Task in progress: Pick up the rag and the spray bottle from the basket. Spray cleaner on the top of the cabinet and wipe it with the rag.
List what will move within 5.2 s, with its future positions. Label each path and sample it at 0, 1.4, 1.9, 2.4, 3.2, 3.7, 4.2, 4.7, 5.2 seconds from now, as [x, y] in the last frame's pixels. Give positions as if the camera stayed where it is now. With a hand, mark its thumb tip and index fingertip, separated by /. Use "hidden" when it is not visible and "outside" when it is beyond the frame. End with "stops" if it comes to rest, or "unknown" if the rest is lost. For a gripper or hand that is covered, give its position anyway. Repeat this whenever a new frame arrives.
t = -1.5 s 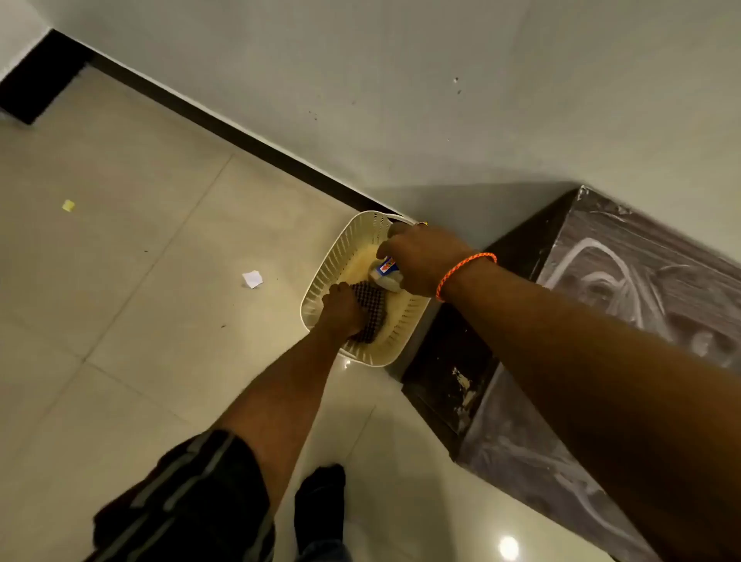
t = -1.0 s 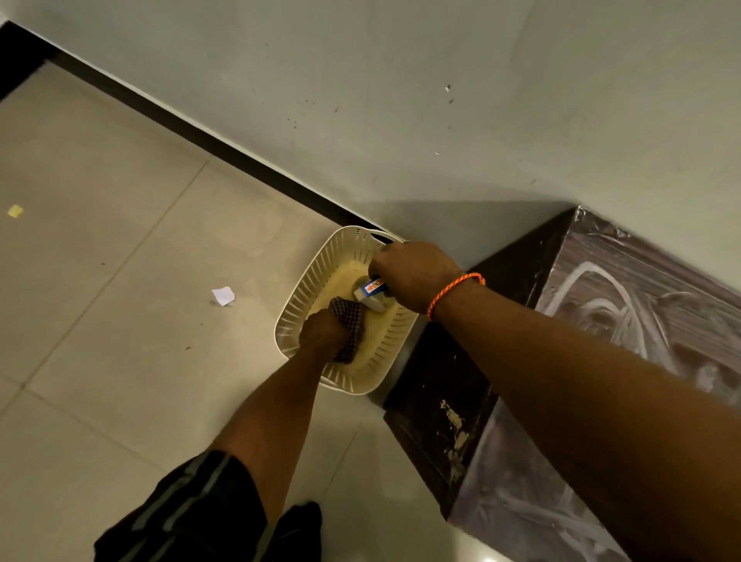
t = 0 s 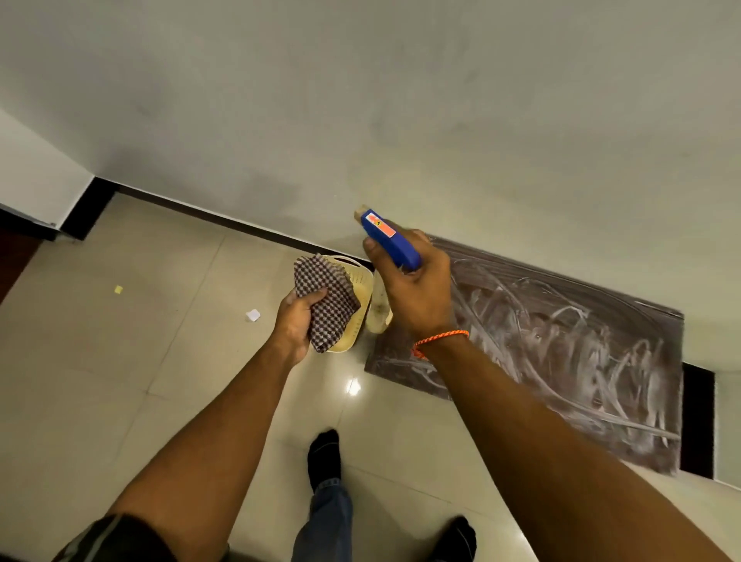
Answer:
checkered rag: [328, 300] [324, 328] [338, 324] [337, 325] [349, 329] [345, 335] [367, 321] [413, 360] [425, 295]
spray bottle with blue head: [387, 272] [435, 463] [454, 434] [482, 366] [470, 489] [480, 440] [493, 423] [491, 460] [494, 439]
left hand: [328, 293]/[324, 287] [320, 320]/[325, 309] [336, 317]/[338, 306] [335, 318]/[336, 308] [349, 323]/[348, 313] [345, 330]/[342, 319] [381, 340]/[377, 315] [436, 377]/[404, 345] [449, 304]/[422, 275]
right hand: [377, 243]/[383, 230] [425, 397]/[425, 406] [448, 374]/[448, 390] [495, 304]/[490, 315] [467, 421]/[467, 430] [479, 376]/[475, 388] [491, 371]/[487, 381] [485, 408]/[482, 412] [488, 388]/[487, 384]

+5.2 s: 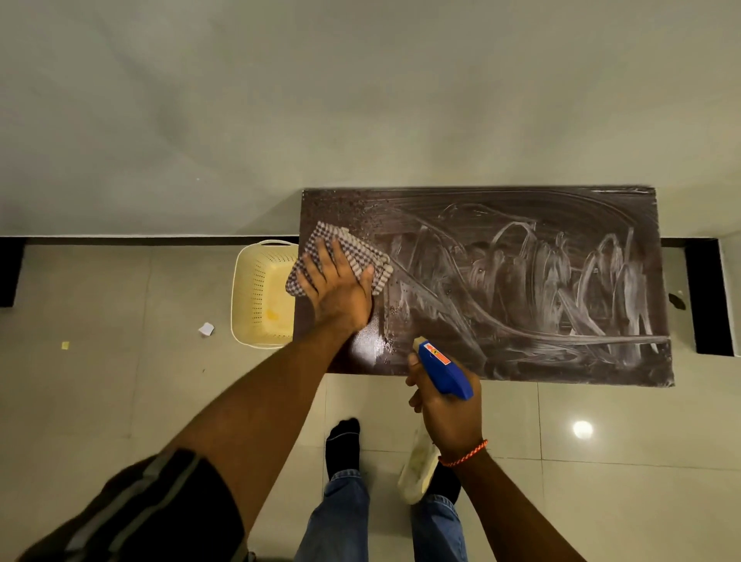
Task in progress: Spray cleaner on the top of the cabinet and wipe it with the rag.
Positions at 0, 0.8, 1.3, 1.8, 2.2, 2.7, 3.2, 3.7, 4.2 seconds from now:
checkered rag: [339, 262] [340, 340] [343, 230] [358, 218] [357, 331] [345, 263] [343, 217] [368, 352] [354, 229]
spray bottle with blue head: [431, 417] [438, 397] [468, 394] [468, 405] [467, 436] [476, 408] [491, 411] [490, 427] [491, 404]
left hand: [368, 264]/[329, 239] [370, 357]/[335, 339] [370, 231]/[328, 212] [385, 230]/[355, 203] [387, 347]/[352, 323] [375, 268]/[334, 247] [377, 221]/[334, 204] [402, 362]/[362, 347] [388, 223]/[342, 208]
right hand: [414, 358]/[414, 352] [420, 337]/[419, 333] [451, 337]/[451, 328] [452, 349]/[450, 337] [448, 374]/[449, 364] [456, 348]/[452, 344] [473, 349]/[472, 349] [471, 367]/[470, 343] [475, 349]/[469, 348]

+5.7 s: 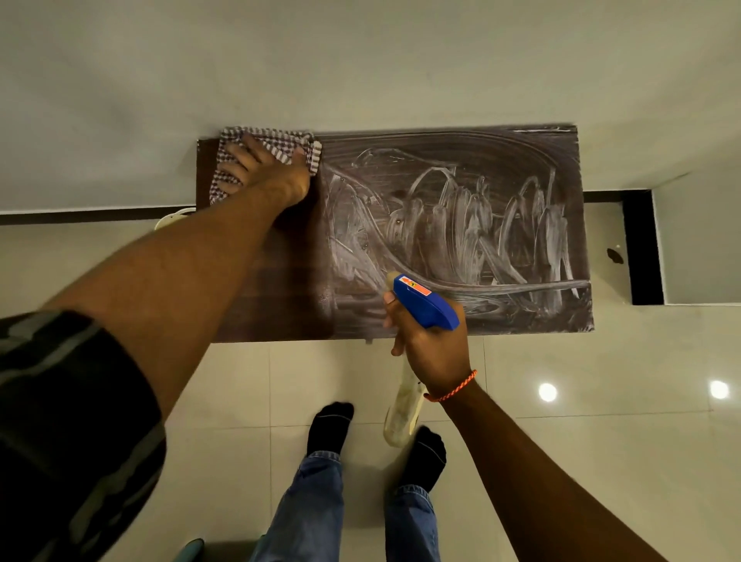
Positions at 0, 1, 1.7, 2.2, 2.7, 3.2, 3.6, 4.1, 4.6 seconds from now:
checkered rag: [265, 160] [286, 312] [251, 309] [224, 297] [227, 291] [228, 281] [236, 264] [343, 313] [355, 311]
spray bottle with blue head: [415, 357] [414, 397] [436, 426] [452, 439] [458, 360] [458, 359] [453, 424] [467, 442] [476, 430]
left hand: [301, 152]/[245, 144] [329, 318]/[279, 295] [234, 310]/[243, 289] [226, 292]/[231, 273] [239, 283]/[237, 266] [243, 275]/[238, 259] [254, 268]/[229, 249] [374, 330]/[328, 284] [389, 311]/[326, 296]
right hand: [391, 297]/[388, 303] [397, 324]/[392, 338] [418, 348]/[417, 358] [436, 365]/[437, 376] [456, 284]/[461, 292] [454, 289]/[458, 295] [439, 356]/[440, 366] [450, 372]/[452, 373] [461, 364]/[457, 367]

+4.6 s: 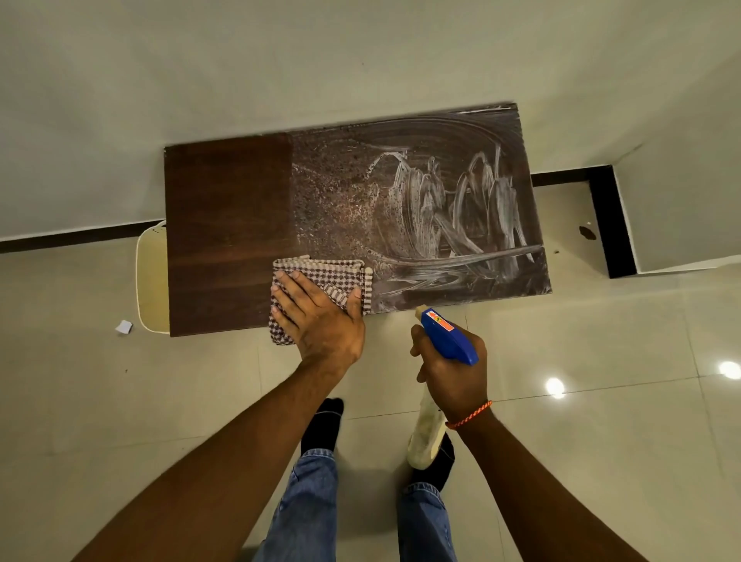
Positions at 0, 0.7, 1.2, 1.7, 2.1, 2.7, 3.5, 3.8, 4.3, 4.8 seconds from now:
checkered rag: [322, 293] [315, 175] [308, 158] [338, 290] [331, 257] [321, 130] [357, 292] [356, 278] [350, 169] [344, 154]
spray bottle with blue head: [437, 388] [440, 339] [437, 340] [454, 374] [468, 379] [461, 338] [492, 382] [506, 388] [507, 357] [502, 352]
left hand: [354, 290]/[294, 281] [349, 159]/[284, 156] [343, 149]/[280, 144] [374, 281]/[313, 273] [365, 240]/[302, 235] [356, 117]/[289, 129] [396, 282]/[332, 274] [393, 265]/[327, 259] [386, 155]/[321, 151] [381, 147]/[316, 139]
right hand: [419, 328]/[415, 331] [426, 281]/[425, 297] [425, 283]/[421, 302] [439, 315]/[434, 324] [450, 318]/[447, 324] [446, 285]/[442, 298] [472, 319]/[472, 338] [486, 326]/[484, 340] [488, 300]/[486, 315] [484, 294]/[480, 304]

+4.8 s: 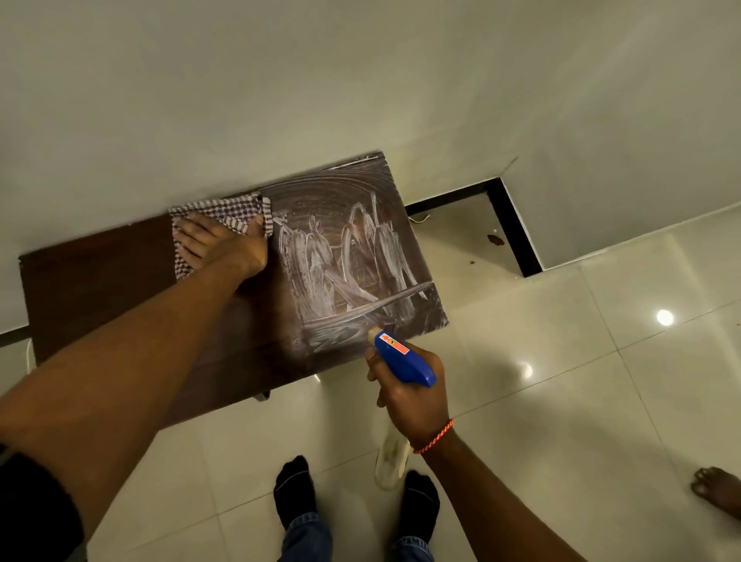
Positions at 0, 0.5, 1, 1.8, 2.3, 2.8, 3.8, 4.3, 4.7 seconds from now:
checkered rag: [221, 229] [266, 350] [281, 350] [188, 383] [177, 326] [199, 316] [307, 334] [316, 334] [303, 275]
spray bottle with blue head: [399, 409] [409, 449] [440, 457] [459, 473] [453, 439] [449, 421] [458, 434] [462, 426] [456, 408]
left hand: [258, 216]/[189, 220] [307, 340]/[243, 333] [279, 378]/[275, 338] [199, 376]/[195, 359] [189, 330]/[165, 301] [212, 323]/[192, 299] [339, 331]/[309, 307] [347, 341]/[319, 308] [333, 276]/[297, 246]
right hand: [373, 353]/[373, 362] [381, 384]/[384, 401] [410, 383]/[413, 397] [436, 402]/[438, 416] [430, 372]/[435, 385] [429, 355]/[430, 368] [437, 372]/[437, 378] [440, 364]/[440, 371] [437, 346]/[436, 359]

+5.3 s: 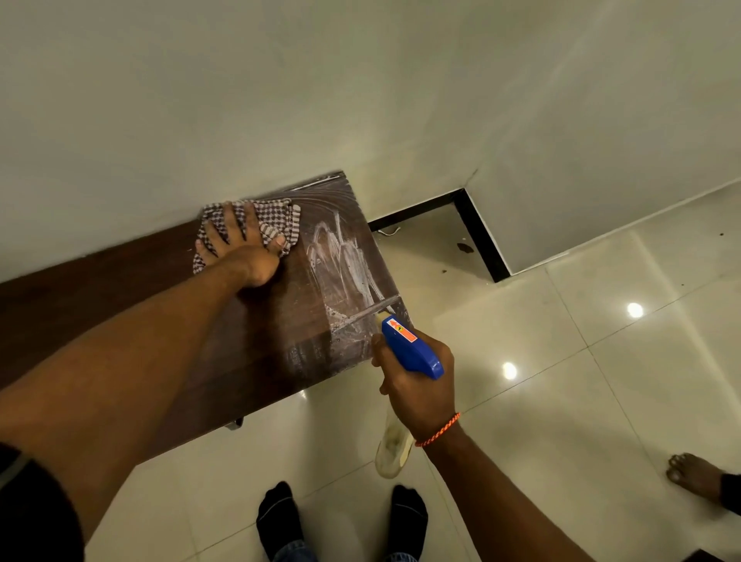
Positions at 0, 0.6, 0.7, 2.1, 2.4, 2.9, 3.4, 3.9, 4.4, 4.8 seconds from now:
checkered rag: [247, 232] [271, 330] [282, 363] [296, 348] [300, 344] [360, 327] [297, 346] [388, 315] [140, 348] [166, 386]
spray bottle with blue head: [403, 394] [422, 424] [430, 430] [465, 452] [464, 448] [472, 435] [463, 430] [478, 429] [428, 415] [429, 404]
left hand: [282, 238]/[249, 210] [305, 338]/[274, 306] [315, 366]/[285, 340] [315, 365]/[273, 326] [349, 349]/[295, 320] [410, 369]/[354, 303] [351, 371]/[304, 324] [413, 347]/[396, 297] [188, 372]/[177, 350] [192, 449]/[181, 372]
right hand: [384, 341]/[384, 348] [401, 364]/[402, 375] [406, 369]/[406, 379] [440, 392]/[438, 392] [441, 389]/[440, 387] [448, 377]/[447, 379] [438, 372]/[438, 377] [452, 373]/[450, 381] [404, 354]/[406, 362] [407, 337]/[408, 344]

